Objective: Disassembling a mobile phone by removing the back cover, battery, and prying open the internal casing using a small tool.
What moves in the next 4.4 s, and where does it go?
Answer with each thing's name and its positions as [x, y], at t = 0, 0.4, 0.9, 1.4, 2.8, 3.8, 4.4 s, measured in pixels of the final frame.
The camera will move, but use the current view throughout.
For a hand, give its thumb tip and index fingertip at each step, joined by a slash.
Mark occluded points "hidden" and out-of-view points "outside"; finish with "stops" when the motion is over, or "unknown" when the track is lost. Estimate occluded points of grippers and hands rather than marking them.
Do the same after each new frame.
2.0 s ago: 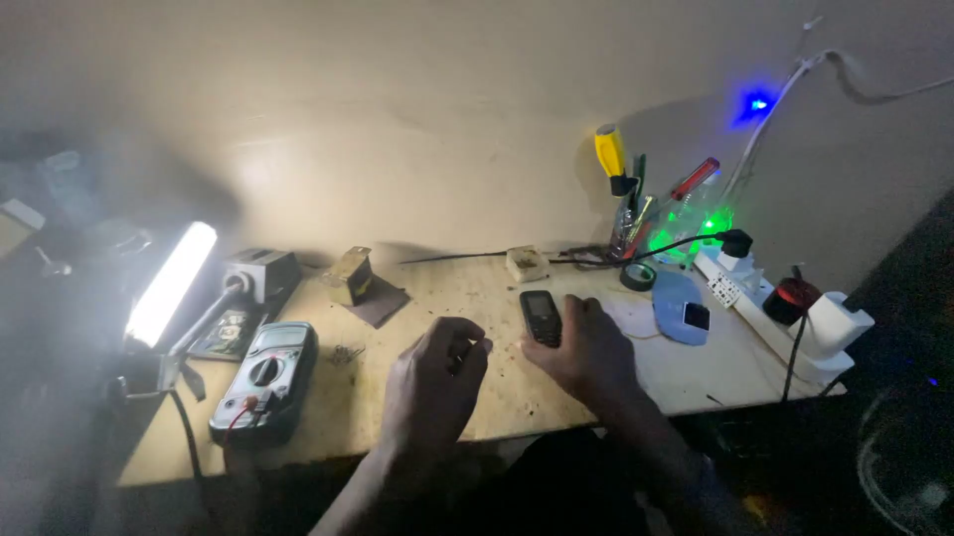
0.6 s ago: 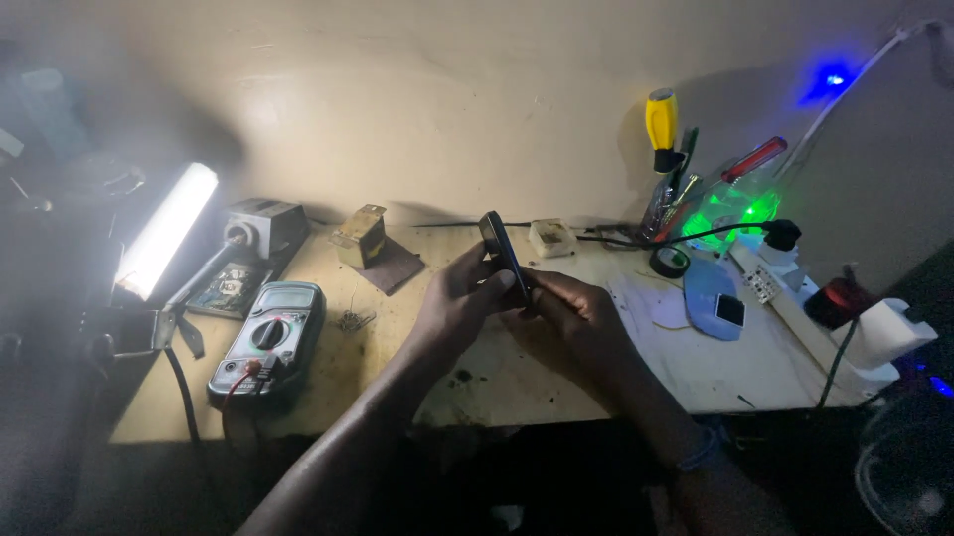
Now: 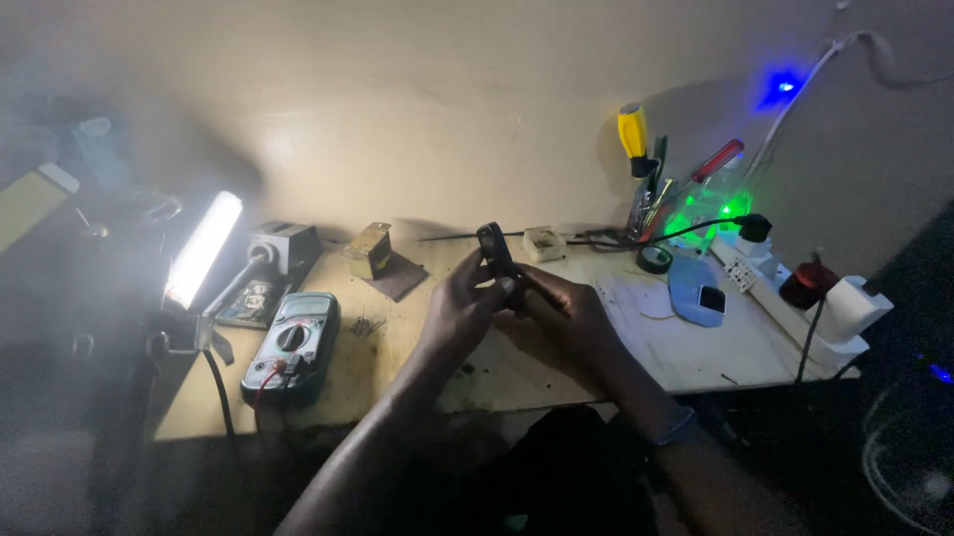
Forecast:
black mobile phone: [499, 265] [493, 259] [499, 264] [498, 262] [480, 267] [475, 262] [488, 256]
black phone back cover: [499, 265] [497, 257] [514, 260] [520, 260] [526, 271] [522, 276] [528, 295]
left hand: [519, 282]/[494, 245] [521, 286]/[499, 246] [531, 294]/[512, 257] [527, 288]/[510, 250] [483, 273]/[494, 255] [476, 266]/[484, 249] [500, 265]/[491, 246]
right hand: [517, 292]/[500, 273] [498, 294]/[491, 264] [513, 294]/[518, 259] [537, 292]/[533, 251] [555, 295]/[539, 249] [546, 297]/[524, 280] [547, 283]/[532, 271]

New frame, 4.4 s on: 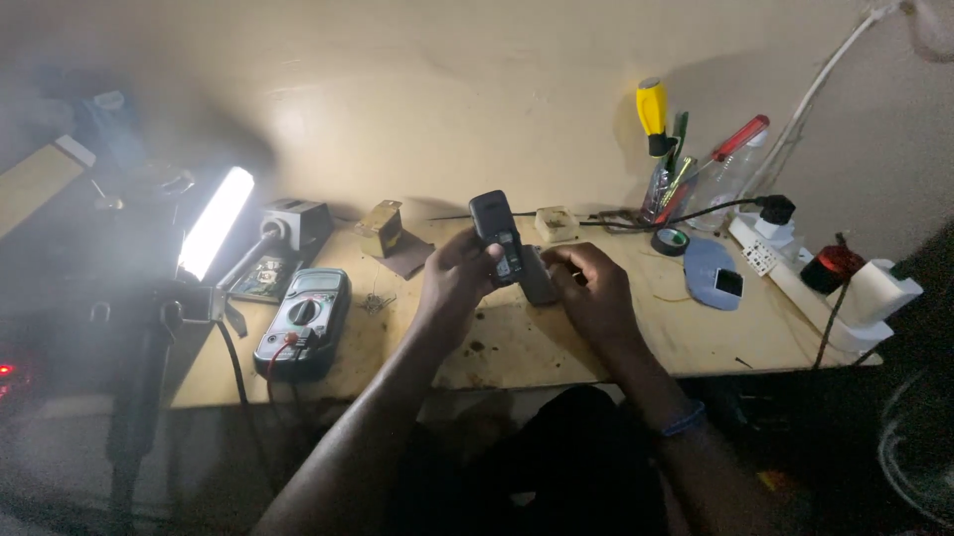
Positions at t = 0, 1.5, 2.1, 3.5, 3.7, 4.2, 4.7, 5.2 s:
black mobile phone: [496, 237] [525, 241] [525, 242] [498, 240] [497, 239] [505, 237] stops
left hand: [508, 246]/[499, 226] [511, 260]/[512, 234] [514, 260]/[512, 233] [514, 247]/[509, 232] [516, 247]/[508, 234] [529, 262]/[503, 228] [522, 247]/[503, 222] [536, 293]/[509, 224]
right hand: [556, 265]/[541, 253] [546, 276]/[535, 255] [548, 275]/[536, 256] [518, 276]/[506, 261] [522, 278]/[508, 261] [514, 262]/[505, 258] [512, 265]/[505, 247] [526, 266]/[514, 247]

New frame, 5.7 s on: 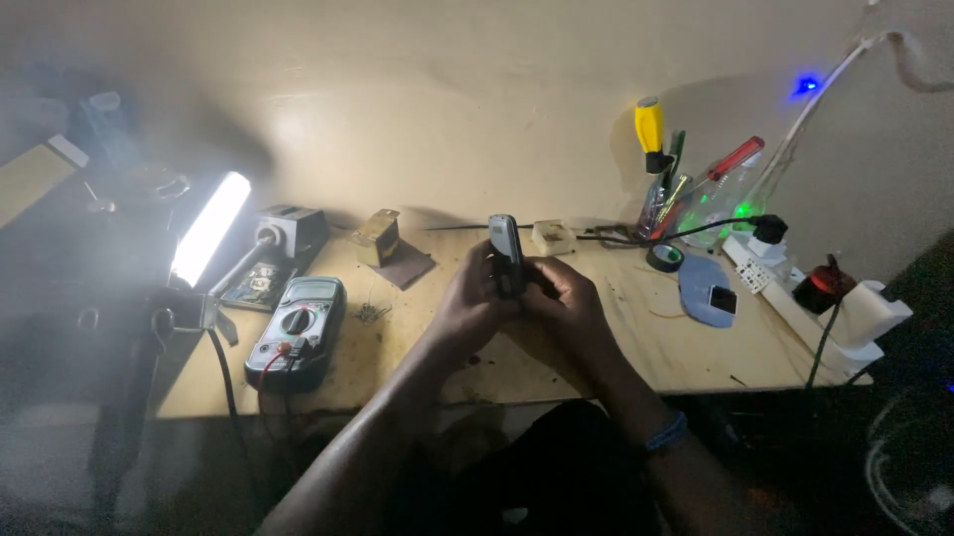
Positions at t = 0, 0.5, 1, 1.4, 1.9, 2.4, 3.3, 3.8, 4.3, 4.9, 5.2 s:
black mobile phone: [507, 255] [512, 260] [518, 266] [524, 274] [523, 276] [520, 272] [527, 274] [522, 271] [526, 274] [516, 269] [511, 266]
left hand: [529, 308]/[506, 241] [536, 312]/[515, 240] [538, 313]/[520, 245] [539, 315]/[524, 248] [532, 318]/[522, 257] [543, 315]/[521, 253] [543, 306]/[531, 269] [538, 297]/[522, 251] [546, 306]/[523, 256] [514, 292]/[518, 243] [509, 294]/[513, 240]
right hand: [512, 286]/[504, 267] [524, 268]/[516, 233] [546, 248]/[539, 220] [555, 242]/[547, 226] [561, 247]/[554, 237] [551, 249]/[544, 232] [554, 253]/[543, 235] [553, 255]/[538, 228] [562, 261]/[545, 226] [551, 263]/[543, 237] [539, 272]/[533, 236]

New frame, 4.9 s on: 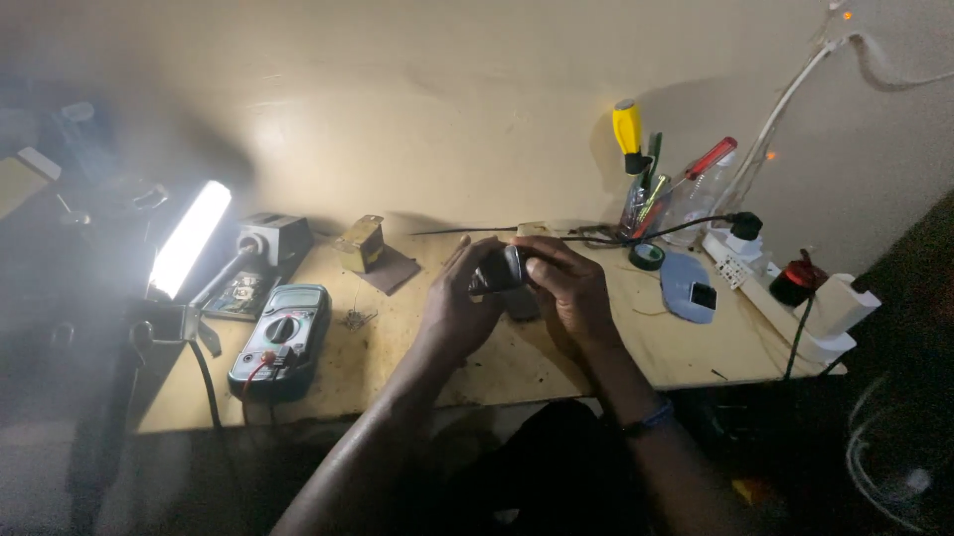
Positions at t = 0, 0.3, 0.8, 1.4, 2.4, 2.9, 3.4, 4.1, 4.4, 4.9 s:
black mobile phone: [499, 270] [494, 267] [490, 269] [496, 271] [481, 262] [481, 269] [474, 266] stops
left hand: [497, 292]/[500, 244] [493, 295]/[496, 241] [490, 284]/[494, 240] [483, 290]/[496, 243] [478, 259]/[438, 231] [499, 262]/[469, 236] [482, 251]/[460, 240] [489, 252]/[462, 234] [491, 259]/[460, 235] [495, 259]/[452, 227]
right hand: [533, 262]/[525, 238] [520, 272]/[514, 236] [508, 278]/[507, 244] [509, 281]/[505, 248] [504, 274]/[497, 259] [506, 274]/[496, 264] [498, 284]/[480, 260] [491, 286]/[476, 268] [497, 284]/[482, 266] [491, 282]/[485, 269]

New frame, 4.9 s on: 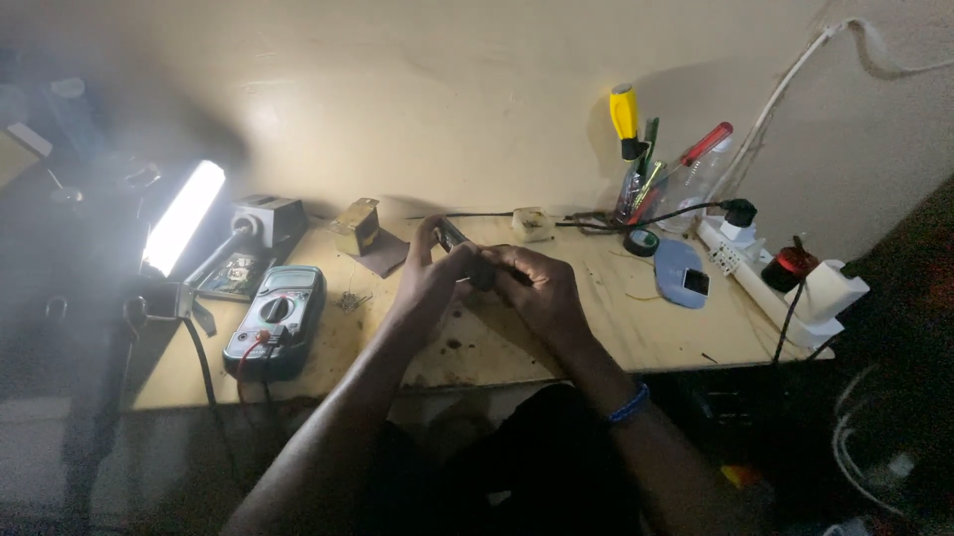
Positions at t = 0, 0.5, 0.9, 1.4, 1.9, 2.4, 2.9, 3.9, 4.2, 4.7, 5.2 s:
black mobile phone: [462, 250] [462, 248] [460, 245] [459, 245] [458, 241] [465, 241] [473, 245] [488, 252] [464, 239] stops
left hand: [489, 242]/[446, 211] [482, 253]/[457, 218] [467, 247]/[437, 208] [470, 243]/[436, 202] [472, 253]/[441, 196] [477, 259]/[454, 195] [490, 278]/[471, 200] [513, 299]/[491, 205] [499, 279]/[449, 198] [496, 276]/[442, 199] [494, 271]/[438, 197]
right hand: [485, 265]/[479, 252] [488, 263]/[478, 258] [495, 269]/[475, 252] [490, 268]/[471, 251] [485, 274]/[473, 247] [479, 280]/[468, 263] [487, 265]/[480, 249] [498, 234]/[488, 215] [491, 264]/[477, 248] [481, 282]/[468, 246] [483, 272]/[475, 241]

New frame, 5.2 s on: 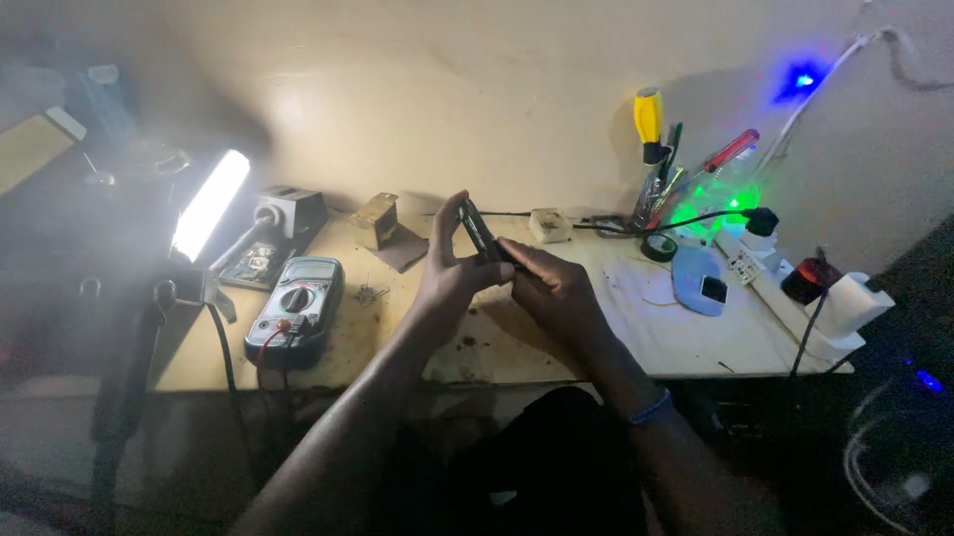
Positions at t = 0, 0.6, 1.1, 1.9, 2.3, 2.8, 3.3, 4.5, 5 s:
black mobile phone: [480, 235] [481, 237] [485, 238] [497, 242] [500, 242] [502, 249] [504, 246] [503, 247] [488, 238]
left hand: [514, 270]/[460, 195] [502, 248]/[464, 195] [513, 265]/[468, 194] [514, 286]/[496, 206] [517, 286]/[510, 201] [530, 287]/[516, 204] [532, 285]/[515, 204] [525, 283]/[509, 206] [516, 260]/[478, 193]
right hand: [503, 270]/[496, 240] [512, 272]/[495, 239] [516, 282]/[500, 238] [509, 252]/[496, 244] [512, 251]/[508, 238] [516, 239]/[510, 207] [511, 237]/[512, 205] [520, 226]/[508, 208] [488, 253]/[485, 229]

